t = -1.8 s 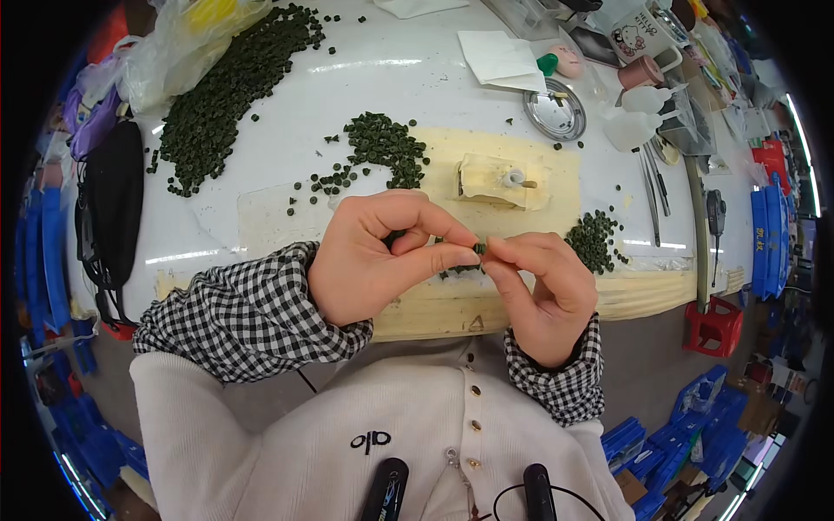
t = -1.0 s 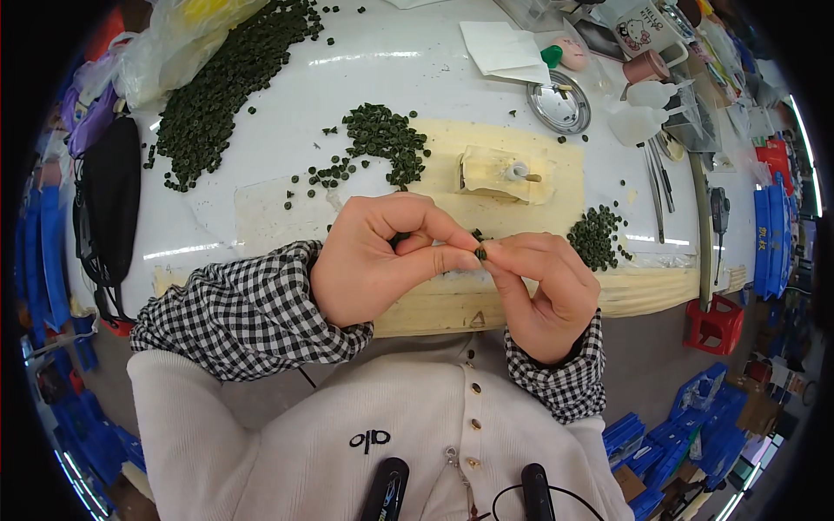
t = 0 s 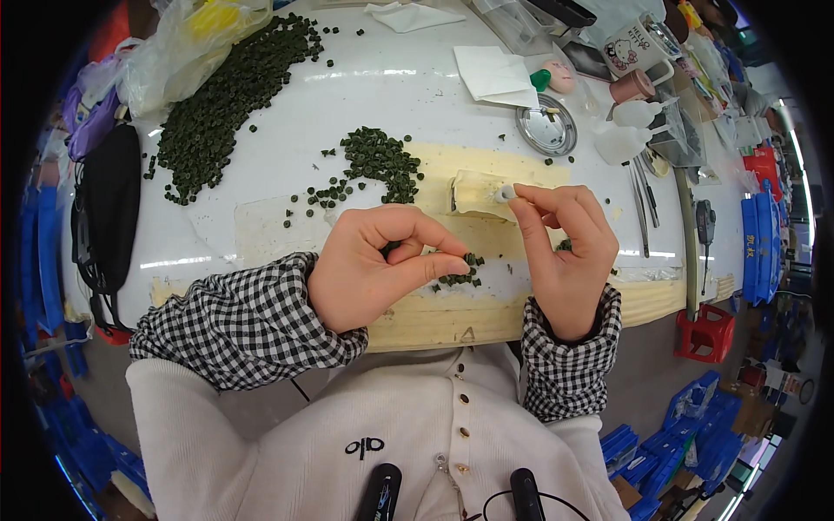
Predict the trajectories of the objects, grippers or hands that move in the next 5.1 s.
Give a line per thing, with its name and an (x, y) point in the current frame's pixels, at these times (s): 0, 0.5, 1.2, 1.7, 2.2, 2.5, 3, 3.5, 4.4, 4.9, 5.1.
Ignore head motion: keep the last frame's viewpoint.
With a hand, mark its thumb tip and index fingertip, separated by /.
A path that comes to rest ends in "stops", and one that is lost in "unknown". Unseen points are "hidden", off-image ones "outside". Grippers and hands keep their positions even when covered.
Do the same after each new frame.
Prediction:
needle applicator with wooden handle: (513, 194) (519, 259) (511, 260) (516, 190) (517, 200) stops
right hand: (521, 211)/(526, 190) (534, 253)/(529, 244) (509, 256)/(512, 247) (523, 196)/(536, 179) (484, 276)/(481, 241) (482, 278)/(472, 245) (484, 284)/(474, 251) (491, 290)/(478, 255) (488, 294)/(482, 259) (482, 306)/(475, 265) (483, 299)/(480, 258)

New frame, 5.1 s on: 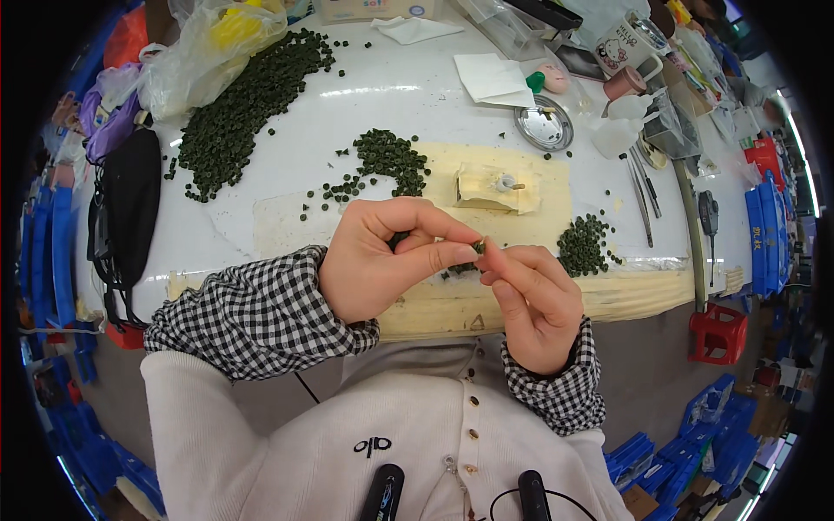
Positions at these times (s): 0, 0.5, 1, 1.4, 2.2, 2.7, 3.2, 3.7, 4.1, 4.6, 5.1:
small dark green bead part: (478, 246) (474, 247) (473, 237) (474, 235) (475, 239) (477, 237) (484, 232) (471, 237) (592, 216) hidden hidden
left hand: (461, 259)/(472, 239) (455, 259)/(467, 240) (451, 251)/(461, 228) (448, 251)/(460, 232) (451, 254)/(466, 233) (454, 255)/(468, 229) (454, 269)/(481, 223) (445, 250)/(460, 229) (441, 276)/(452, 260) (424, 206)/(444, 205) (375, 144)/(381, 147)
right hand: (490, 283)/(485, 241) (481, 279)/(477, 241) (480, 271)/(476, 229) (481, 268)/(479, 226) (482, 269)/(479, 228) (483, 268)/(479, 227) (483, 267)/(481, 227) (483, 267)/(482, 230) (599, 237)/(603, 220) (612, 197)/(614, 191) (620, 196)/(621, 188)

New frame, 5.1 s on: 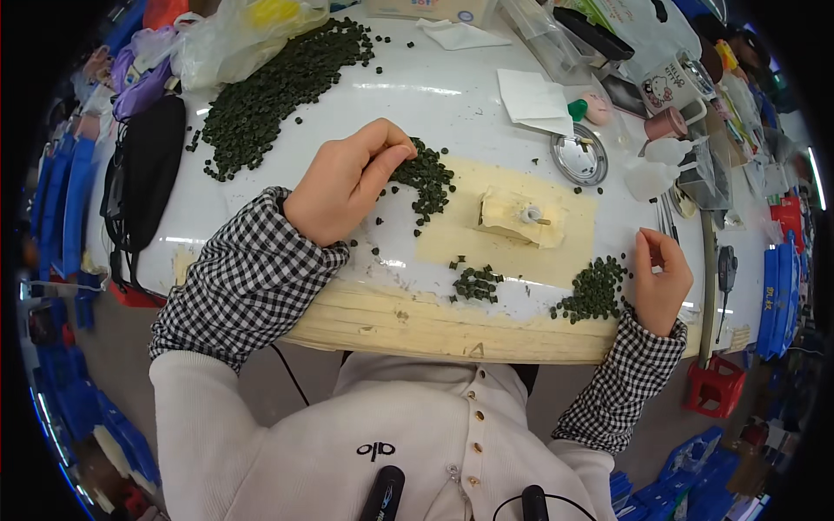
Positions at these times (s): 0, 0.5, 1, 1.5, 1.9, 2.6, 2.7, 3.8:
small heap of dark green beads: (426, 176) (426, 176) (426, 176) (426, 176) (425, 195) (386, 211) stops
left hand: (402, 151)/(408, 155) (425, 179)/(396, 191) (349, 131)/(394, 99) (400, 270)/(370, 129) (446, 219)/(463, 167) (408, 165)/(408, 172) (408, 161)/(409, 165) (388, 148)/(395, 143)

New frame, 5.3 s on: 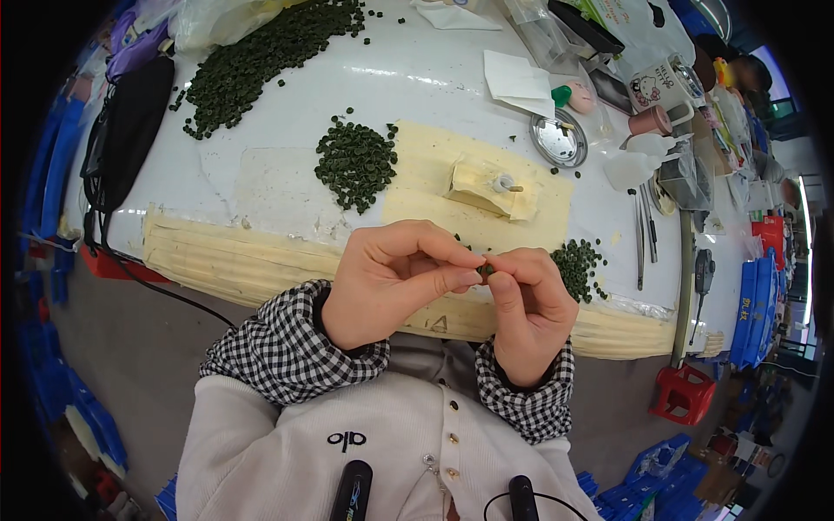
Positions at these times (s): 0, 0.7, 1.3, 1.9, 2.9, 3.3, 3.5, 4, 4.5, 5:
small dark green bead part: (485, 271) (488, 282) (485, 285) (478, 262) (480, 261) (480, 258) (478, 257) (472, 255) (472, 262) (472, 268)
left hand: (461, 278)/(474, 261) (464, 288)/(480, 273) (465, 293)/(474, 276) (456, 274)/(468, 255) (455, 273)/(470, 256) (456, 269)/(473, 249) (454, 266)/(470, 249) (450, 265)/(464, 247) (450, 272)/(464, 253) (451, 277)/(465, 256)
right hand: (488, 277)/(488, 259) (491, 275)/(488, 280) (484, 278)/(491, 282) (476, 290)/(483, 257) (480, 291)/(488, 261) (479, 290)/(485, 260) (479, 290)/(486, 255) (497, 281)/(504, 249) (476, 273)/(487, 257) (479, 275)/(486, 262)

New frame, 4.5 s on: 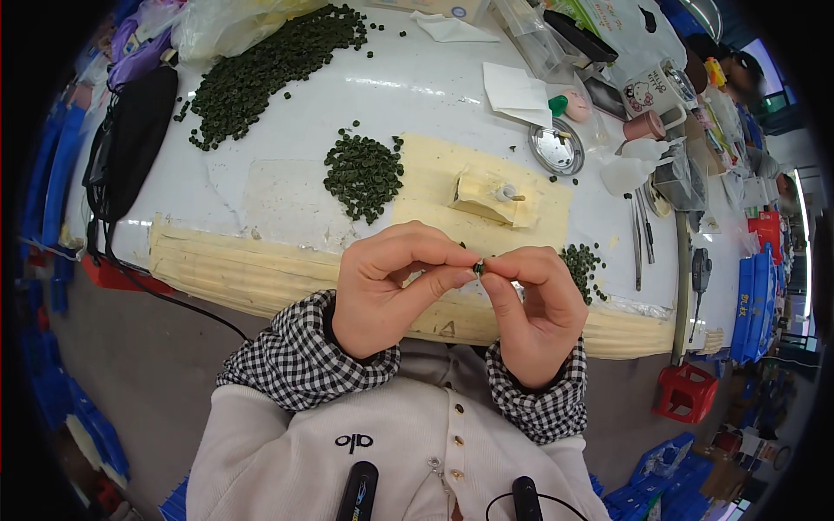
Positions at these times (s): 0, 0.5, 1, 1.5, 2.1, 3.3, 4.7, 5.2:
needle applicator with wooden handle: (517, 197) (517, 197) (517, 197) (517, 197) (538, 195) (512, 262) (514, 180) (514, 180)
small dark green bead part: (478, 268) (479, 274) (479, 275) (477, 267) (475, 260) (480, 263) (469, 254) (470, 259)
left hand: (458, 278)/(471, 260) (459, 283)/(472, 262) (459, 285)/(473, 265) (455, 276)/(468, 261) (456, 270)/(468, 255) (458, 274)/(469, 259) (451, 265)/(465, 244) (451, 268)/(467, 250)
right hand: (483, 279)/(492, 263) (485, 280)/(492, 268) (483, 281)/(489, 268) (499, 271)/(515, 244) (545, 206)/(554, 192) (508, 265)/(524, 250) (486, 284)/(478, 252) (485, 290)/(477, 256)

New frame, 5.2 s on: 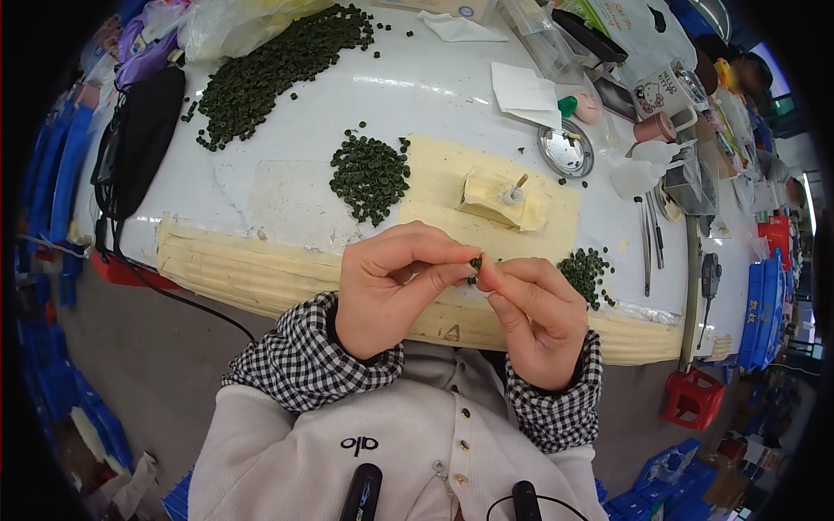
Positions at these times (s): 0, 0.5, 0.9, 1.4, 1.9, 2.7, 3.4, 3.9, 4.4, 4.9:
small dark green bead part: (476, 263) (477, 262) (479, 261) (583, 253) hidden hidden hidden hidden hidden hidden
small dark green bead part: hidden hidden hidden hidden hidden hidden (481, 257) (483, 261) (492, 278) (492, 281)
small dark green cap piece: hidden hidden hidden hidden hidden hidden (519, 279) (524, 271) (502, 277) (500, 278)
left hand: (457, 271)/(472, 254) (459, 272)/(470, 247) (458, 275)/(473, 252) (433, 273)/(446, 260) (369, 231)/(376, 219) (396, 230)/(395, 222) (469, 265)/(484, 242) (469, 272)/(475, 247) (475, 289)/(484, 268) (476, 291)/(484, 273)
right hand: (491, 294)/(482, 260) (491, 295)/(484, 258) (493, 293)/(485, 257) (585, 262)/(589, 252) (577, 259)/(581, 259) (535, 287)/(531, 281) (531, 275)/(510, 263) (530, 276)/(525, 259) (506, 283)/(501, 266) (497, 287)/(503, 270)

